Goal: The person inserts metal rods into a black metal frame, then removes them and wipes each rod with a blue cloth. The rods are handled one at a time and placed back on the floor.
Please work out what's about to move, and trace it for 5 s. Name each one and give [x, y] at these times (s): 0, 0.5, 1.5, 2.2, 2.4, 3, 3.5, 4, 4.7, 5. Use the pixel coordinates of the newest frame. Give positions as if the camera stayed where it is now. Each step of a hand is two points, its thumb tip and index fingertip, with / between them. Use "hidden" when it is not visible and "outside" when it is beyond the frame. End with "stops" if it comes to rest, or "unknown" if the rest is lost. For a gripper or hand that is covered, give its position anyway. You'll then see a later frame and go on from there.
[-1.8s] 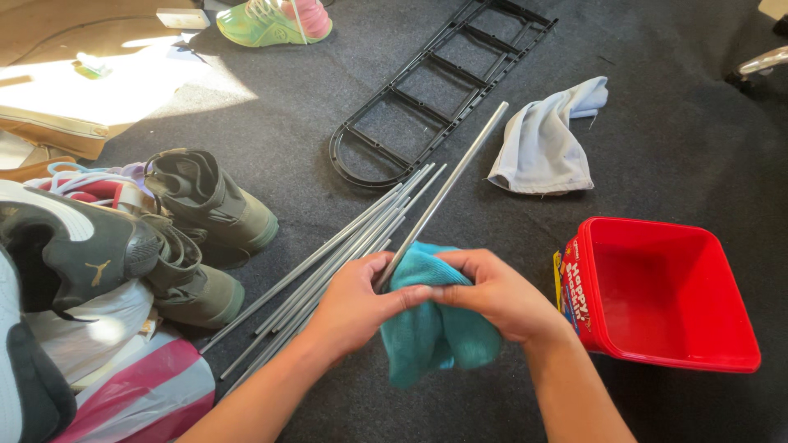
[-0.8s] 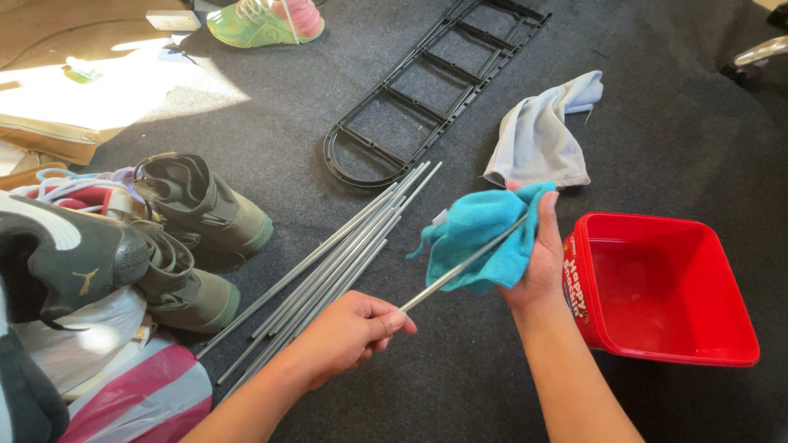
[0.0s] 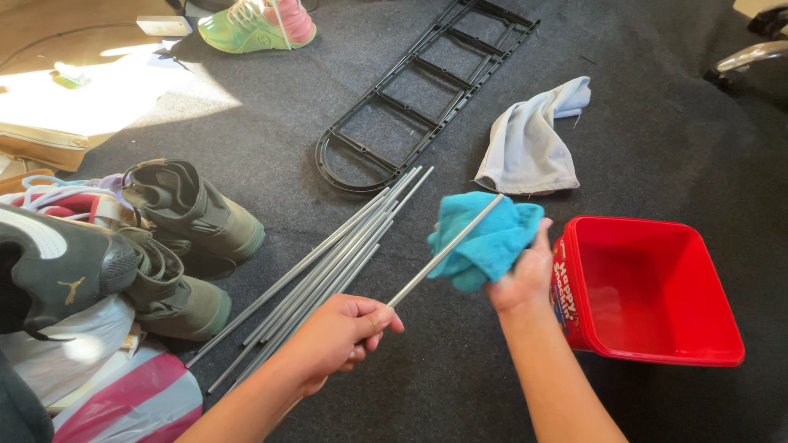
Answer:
silver metal rod: [400, 298] [421, 294] [436, 300] [459, 249] [463, 240] [460, 259] [463, 265] [465, 277] [442, 279] [436, 277]
blue cloth: [485, 236] [446, 237] [501, 245] [520, 198] [526, 187] [513, 201] [524, 214] [518, 219] [507, 219] [494, 220]
left hand: [387, 313]/[397, 331] [409, 313]/[414, 334] [407, 326]/[405, 315] [427, 283]/[413, 278] [435, 268]/[423, 260] [436, 286]/[426, 286] [430, 290]/[426, 288] [440, 299]/[442, 299] [407, 304]/[409, 319] [398, 309]/[398, 317]
right hand: [549, 214]/[498, 193] [513, 202]/[485, 198] [563, 226]/[540, 219] [586, 178]/[559, 162] [599, 164]/[569, 151] [586, 180]/[556, 164] [594, 194]/[562, 182] [588, 203]/[556, 192] [572, 202]/[541, 191] [558, 207]/[530, 196]

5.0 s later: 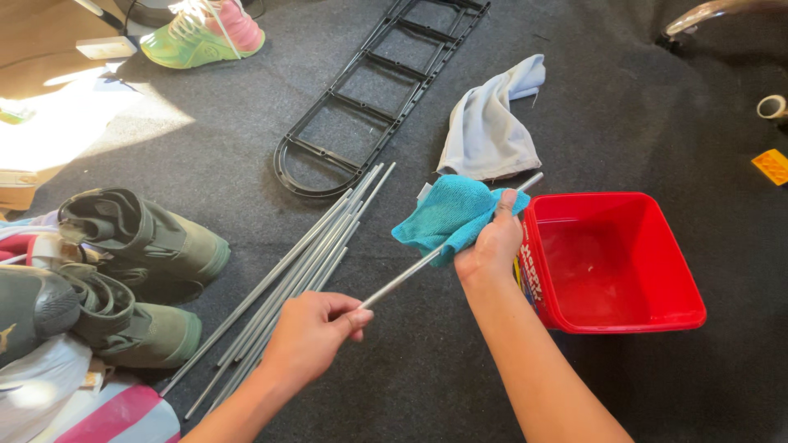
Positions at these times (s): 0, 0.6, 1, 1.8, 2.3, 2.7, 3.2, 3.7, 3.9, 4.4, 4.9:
silver metal rod: [401, 278] [409, 292] [413, 280] [408, 275] [413, 285] [412, 270] [336, 219] [352, 263] [344, 270] [341, 262] [354, 252]
blue cloth: [456, 214] [447, 215] [445, 214] [447, 223] [423, 241] [417, 234] [376, 246] [364, 253] [369, 253] [380, 230] [360, 241]
left hand: [365, 316]/[366, 323] [377, 322]/[376, 347] [375, 320]/[374, 335] [374, 312]/[364, 316] [391, 311]/[384, 327] [388, 306]/[387, 334] [311, 233]/[319, 197] [301, 288]/[304, 303] [283, 287]/[278, 298] [293, 284]/[298, 300] [291, 276]/[291, 269]
right hand: [514, 195]/[488, 187] [512, 187]/[477, 179] [516, 190]/[480, 180] [514, 209]/[482, 196] [493, 219]/[466, 217] [479, 205]/[453, 206] [361, 249]/[371, 242] [330, 300]/[341, 280] [337, 286]/[348, 268] [346, 278]/[350, 257] [331, 276]/[336, 260]

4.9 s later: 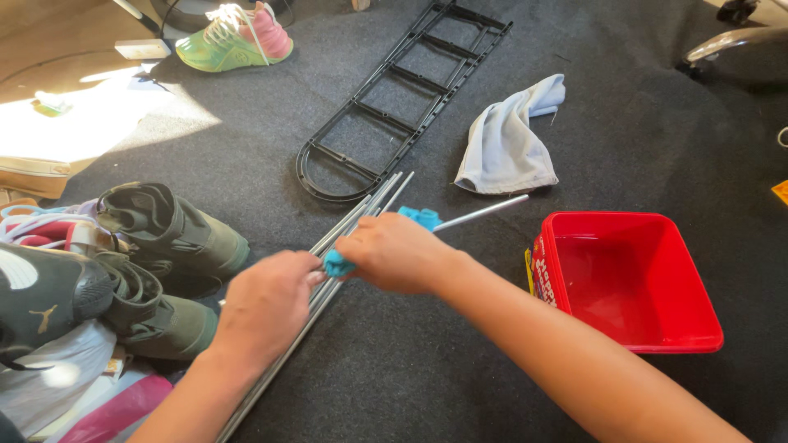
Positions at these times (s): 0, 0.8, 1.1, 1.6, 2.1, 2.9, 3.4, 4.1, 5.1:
silver metal rod: [376, 250] [383, 258] [404, 212] [390, 266] [386, 286] [381, 278] [394, 275] [306, 269] [360, 273]
blue cloth: [382, 240] [381, 252] [385, 243] [464, 186] [427, 217] [438, 216] [425, 224] [508, 178] [429, 261]
left hand: [315, 270]/[315, 263] [330, 270]/[325, 274] [340, 257]/[337, 250] [354, 301]/[352, 298] [369, 309]/[363, 309] [342, 312]/[340, 310] [366, 306]/[357, 308] [289, 281]/[289, 280] [351, 279]/[348, 280]
right hand: [351, 273]/[357, 258] [351, 280]/[359, 265] [401, 174]/[392, 190] [522, 159]/[476, 151] [490, 188]/[457, 184] [503, 190]/[481, 178] [496, 190]/[475, 182] [541, 163]/[515, 144] [385, 273]/[398, 261]

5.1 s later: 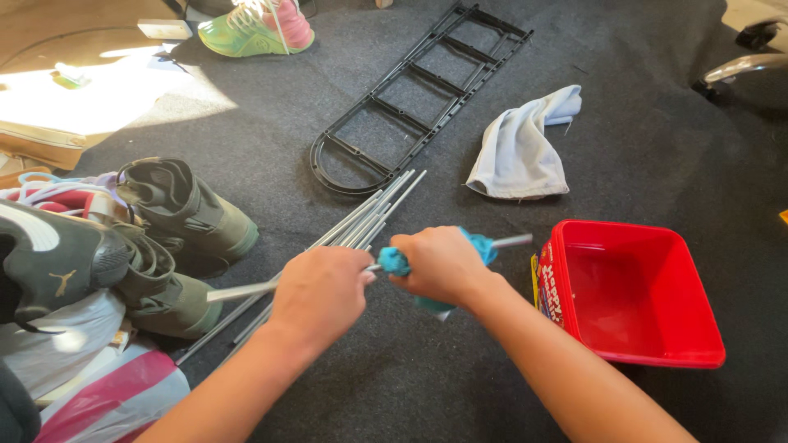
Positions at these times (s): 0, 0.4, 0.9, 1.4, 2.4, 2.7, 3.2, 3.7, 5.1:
silver metal rod: [372, 268] [378, 271] [380, 267] [359, 255] [370, 271] [379, 260] [452, 223] [481, 223] [422, 210]
blue cloth: [441, 261] [446, 246] [444, 249] [468, 243] [442, 251] [462, 241] [507, 195] [535, 215] [520, 202]
left hand: [365, 273]/[361, 274] [366, 274]/[361, 283] [371, 270]/[355, 281] [342, 266]/[333, 265] [359, 273]/[356, 261] [355, 268]/[349, 271] [390, 262]/[378, 261] [410, 249]/[399, 242] [382, 228]/[372, 219]
right hand: [396, 270]/[410, 259] [395, 268]/[409, 256] [396, 262]/[415, 254] [412, 254]/[428, 244] [403, 267]/[415, 253] [411, 258]/[422, 244] [444, 242]/[450, 221] [470, 238]/[477, 219] [456, 219]/[471, 206]

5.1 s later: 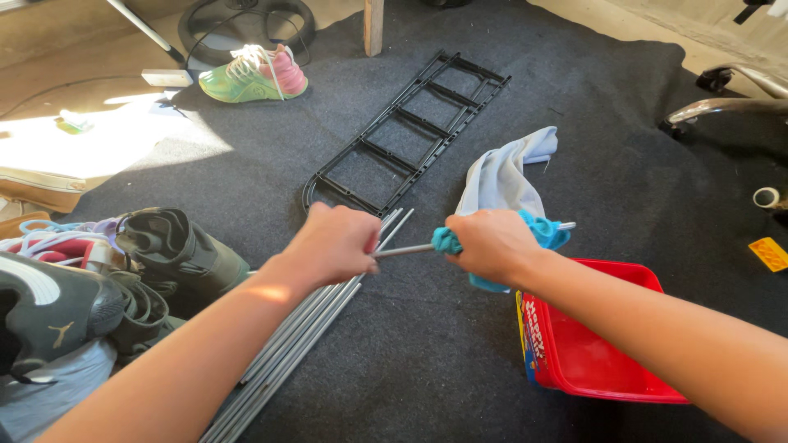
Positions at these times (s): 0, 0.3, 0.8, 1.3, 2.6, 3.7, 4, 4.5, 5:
silver metal rod: [412, 250] [419, 250] [429, 247] [447, 247] [518, 244] [527, 238] [505, 234] [457, 243] [406, 230]
blue cloth: [505, 244] [509, 230] [508, 243] [486, 256] [480, 264] [490, 260] [514, 240] [465, 251] [437, 303]
left hand: [374, 267]/[365, 258] [382, 269]/[374, 267] [396, 263]/[389, 254] [408, 267]/[403, 255] [397, 258]/[392, 247] [415, 266]/[408, 273] [388, 272]/[376, 267] [484, 220]/[477, 214] [395, 141]/[395, 143]
right hand: [445, 259]/[459, 246] [447, 258]/[455, 242] [451, 256]/[461, 243] [445, 261]/[453, 244] [440, 261]/[453, 253] [447, 267]/[454, 251] [466, 259]/[471, 242] [424, 301]/[431, 297] [437, 373]/[445, 362]

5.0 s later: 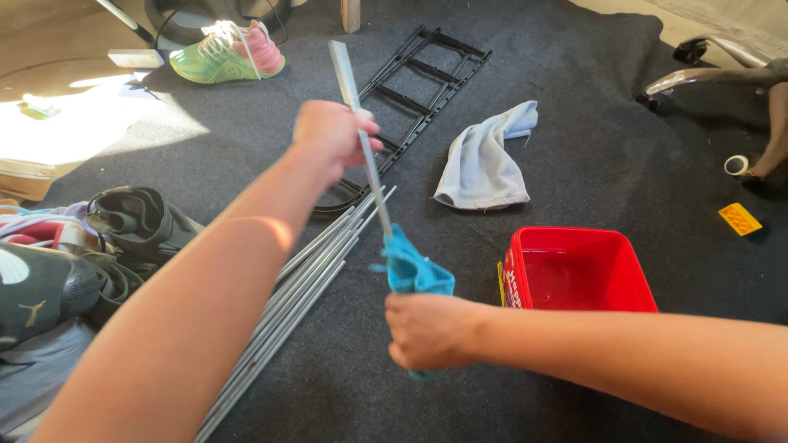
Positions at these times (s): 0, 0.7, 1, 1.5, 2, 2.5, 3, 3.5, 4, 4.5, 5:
silver metal rod: [382, 209] [313, 194] [330, 189] [347, 180] [359, 187] [401, 213] [378, 214] [339, 194] [333, 191] [315, 175] [339, 167]
blue cloth: [416, 281] [460, 256] [466, 252] [422, 262] [433, 269] [435, 275] [432, 283] [443, 281] [437, 276] [430, 255] [426, 272]
left hand: [367, 121]/[367, 122] [263, 118]/[262, 123] [281, 120]/[277, 125] [303, 121]/[297, 129] [313, 136]/[303, 147] [354, 149]/[346, 162] [315, 147]/[318, 161] [271, 129]/[275, 148] [306, 159]/[297, 169] [295, 141]/[302, 156] [333, 143]/[339, 145]
right hand: [419, 348]/[425, 337] [457, 222]/[457, 224] [471, 232]/[459, 227] [402, 241]/[406, 234] [416, 244]/[426, 245] [405, 234]/[410, 244] [398, 244]/[402, 260] [408, 249]/[409, 249] [400, 245]/[407, 251] [401, 233]/[408, 242] [396, 229]/[395, 246]

